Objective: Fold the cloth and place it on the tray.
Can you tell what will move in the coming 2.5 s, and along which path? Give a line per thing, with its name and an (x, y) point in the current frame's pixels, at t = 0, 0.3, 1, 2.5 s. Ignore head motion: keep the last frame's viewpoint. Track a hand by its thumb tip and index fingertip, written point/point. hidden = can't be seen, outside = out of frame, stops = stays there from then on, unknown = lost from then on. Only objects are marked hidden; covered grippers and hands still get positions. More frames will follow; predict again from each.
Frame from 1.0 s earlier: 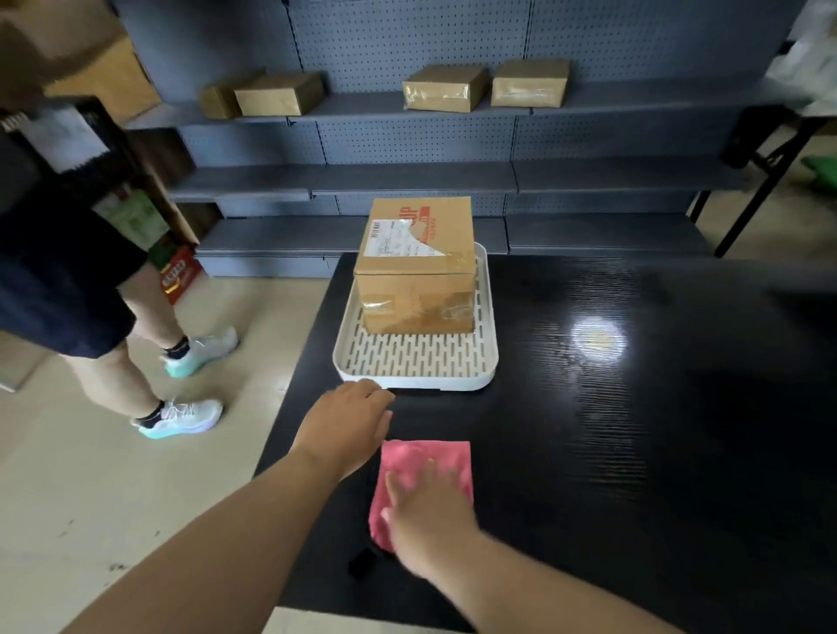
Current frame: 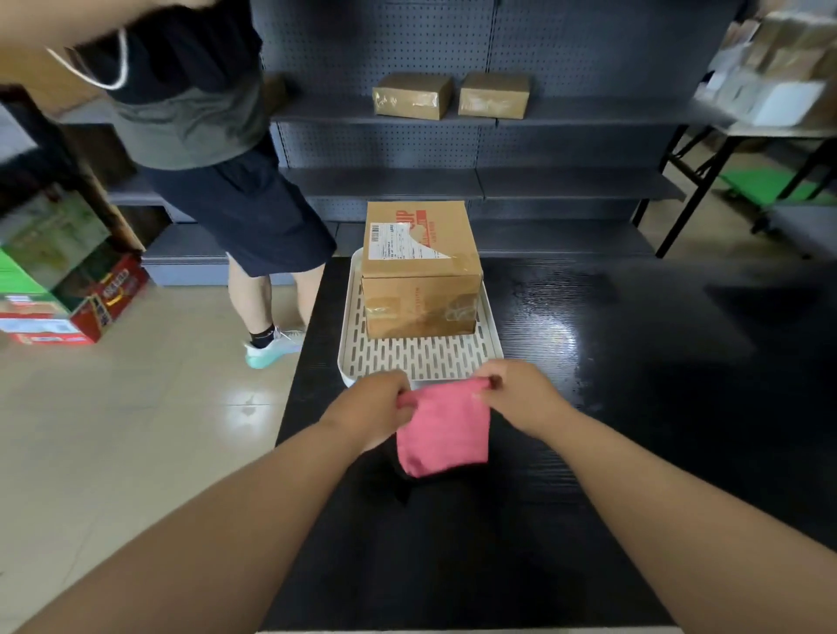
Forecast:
pink cloth: (443, 426) (441, 439) (427, 458) (428, 339)
left hand: (412, 398)/(404, 406) (404, 446)/(404, 435) (397, 443)/(408, 430) (392, 356)/(405, 337)
right hand: (480, 388)/(471, 383) (477, 448)/(469, 435) (451, 442)/(442, 440) (451, 342)/(439, 327)

